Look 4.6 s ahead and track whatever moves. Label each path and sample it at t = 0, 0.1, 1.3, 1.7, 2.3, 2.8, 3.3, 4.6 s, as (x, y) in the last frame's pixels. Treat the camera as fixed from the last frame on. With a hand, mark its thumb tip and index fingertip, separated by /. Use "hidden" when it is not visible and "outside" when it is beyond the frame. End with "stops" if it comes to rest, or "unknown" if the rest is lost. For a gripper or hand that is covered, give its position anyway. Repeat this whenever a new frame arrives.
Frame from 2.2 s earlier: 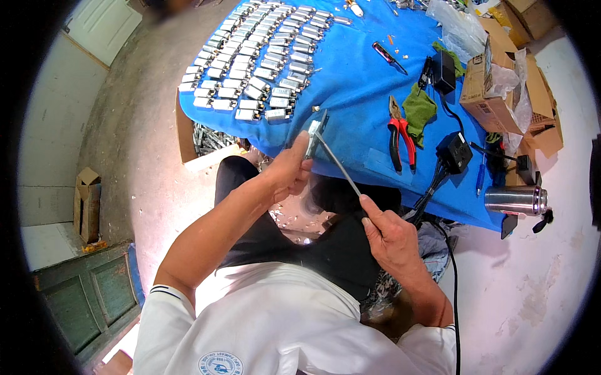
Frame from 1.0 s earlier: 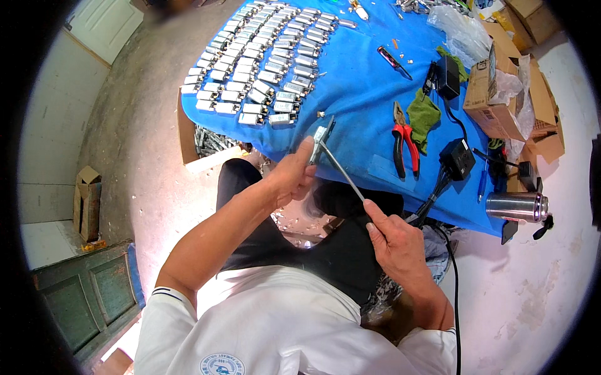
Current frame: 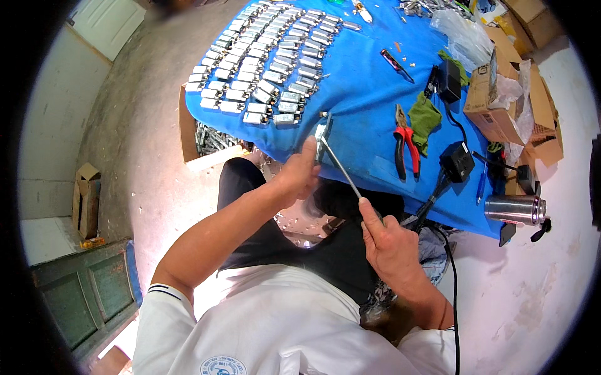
long green-handled screwdriver: (356, 190) (358, 192) (354, 195) (352, 197) (347, 203) (348, 198) stops
right hand: (366, 230)/(366, 202) (367, 226)/(366, 198) (364, 222)/(361, 203) (359, 230)/(364, 202) (350, 237)/(353, 211) (358, 234)/(358, 206) (364, 227)/(356, 205) (363, 224)/(358, 202)

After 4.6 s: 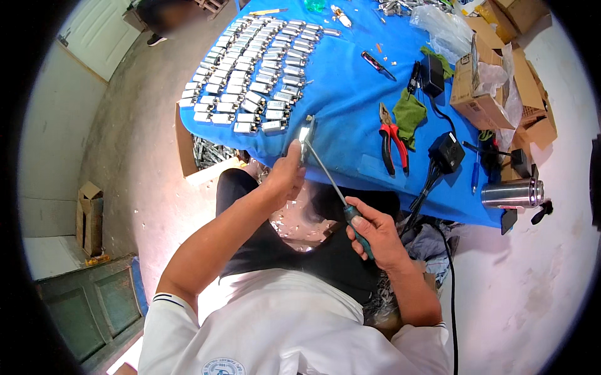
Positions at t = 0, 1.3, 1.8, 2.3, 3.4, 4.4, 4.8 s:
long green-handled screwdriver: (342, 198) (348, 187) (347, 183) (350, 186) (347, 192) (346, 186) (349, 182)
right hand: (355, 221)/(349, 201) (359, 215)/(357, 188) (357, 212)/(356, 188) (360, 218)/(358, 193) (360, 222)/(357, 197) (358, 217)/(355, 192) (366, 210)/(358, 193)

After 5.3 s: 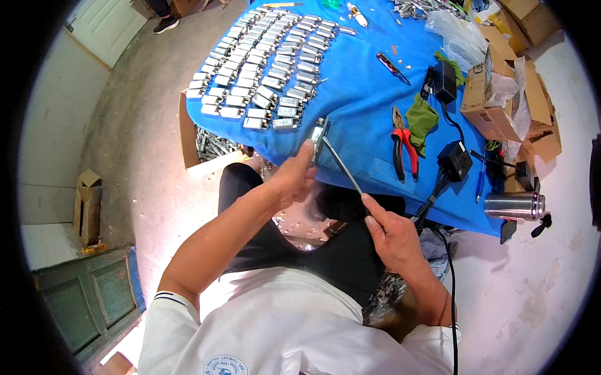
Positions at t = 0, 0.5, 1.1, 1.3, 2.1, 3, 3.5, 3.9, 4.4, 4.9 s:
long green-handled screwdriver: (359, 189) (357, 189) (364, 181) (361, 184) (366, 189) (370, 195) (367, 195) (367, 197) (366, 197) (364, 192)
right hand: (368, 222)/(366, 198) (371, 220)/(367, 195) (381, 210)/(375, 187) (380, 211)/(373, 189) (381, 220)/(376, 196) (381, 227)/(380, 203) (379, 227)/(376, 202) (380, 227)/(377, 203) (379, 227)/(376, 202) (376, 226)/(372, 201)

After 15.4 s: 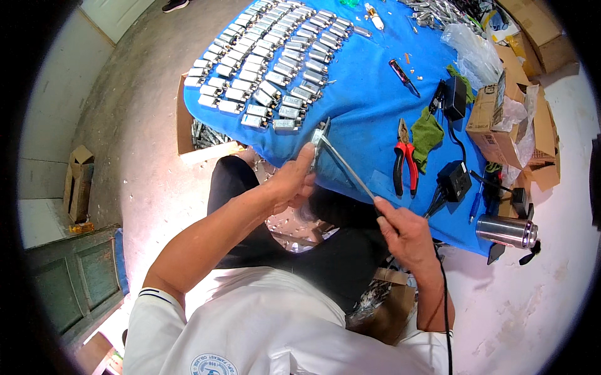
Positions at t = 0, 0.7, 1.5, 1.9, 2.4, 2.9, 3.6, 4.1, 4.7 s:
left hand: (310, 143)/(309, 179) (307, 140)/(299, 178) (305, 140)/(298, 177) (305, 141)/(296, 178) (309, 144)/(303, 179) (306, 141)/(295, 176) stops
right hand: (380, 223)/(378, 202) (378, 219)/(376, 198) (378, 216)/(376, 196) (382, 212)/(376, 195) (388, 211)/(383, 190) (381, 209)/(376, 189) (386, 205)/(381, 185) (385, 210)/(377, 193) (382, 209)/(376, 191)

